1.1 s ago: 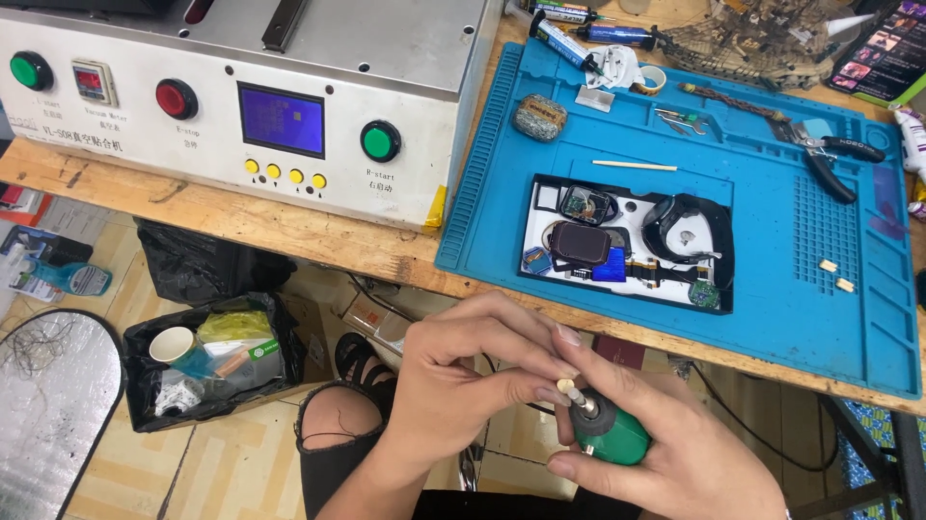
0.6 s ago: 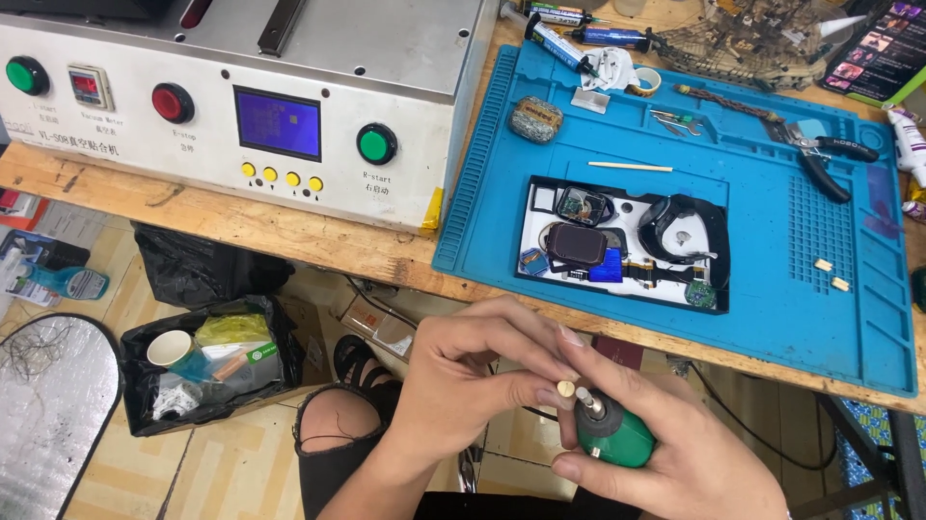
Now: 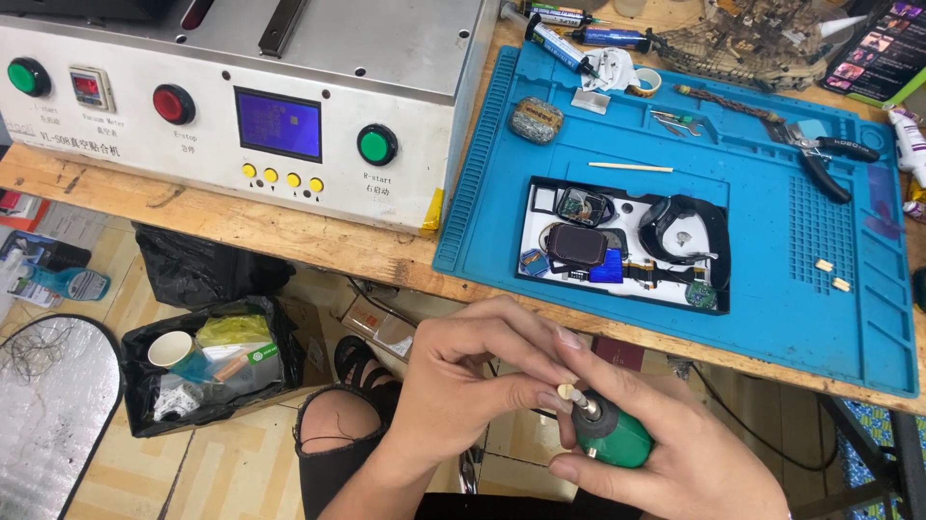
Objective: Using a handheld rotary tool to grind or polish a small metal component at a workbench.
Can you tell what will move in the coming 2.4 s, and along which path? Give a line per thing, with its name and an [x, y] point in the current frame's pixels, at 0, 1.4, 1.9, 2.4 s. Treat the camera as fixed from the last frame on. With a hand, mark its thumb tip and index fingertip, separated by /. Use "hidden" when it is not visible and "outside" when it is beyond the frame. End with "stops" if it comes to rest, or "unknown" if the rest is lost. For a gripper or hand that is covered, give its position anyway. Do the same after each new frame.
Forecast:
green handheld rotary tool: [611, 433] [607, 434] [691, 385] [797, 343]
left hand: [566, 394]/[558, 374] [559, 393]/[559, 371] [568, 368]/[579, 368] [721, 437]/[720, 430]
right hand: [558, 469]/[556, 332] [557, 472]/[559, 329] [680, 373]/[673, 259] [851, 288]/[840, 269]

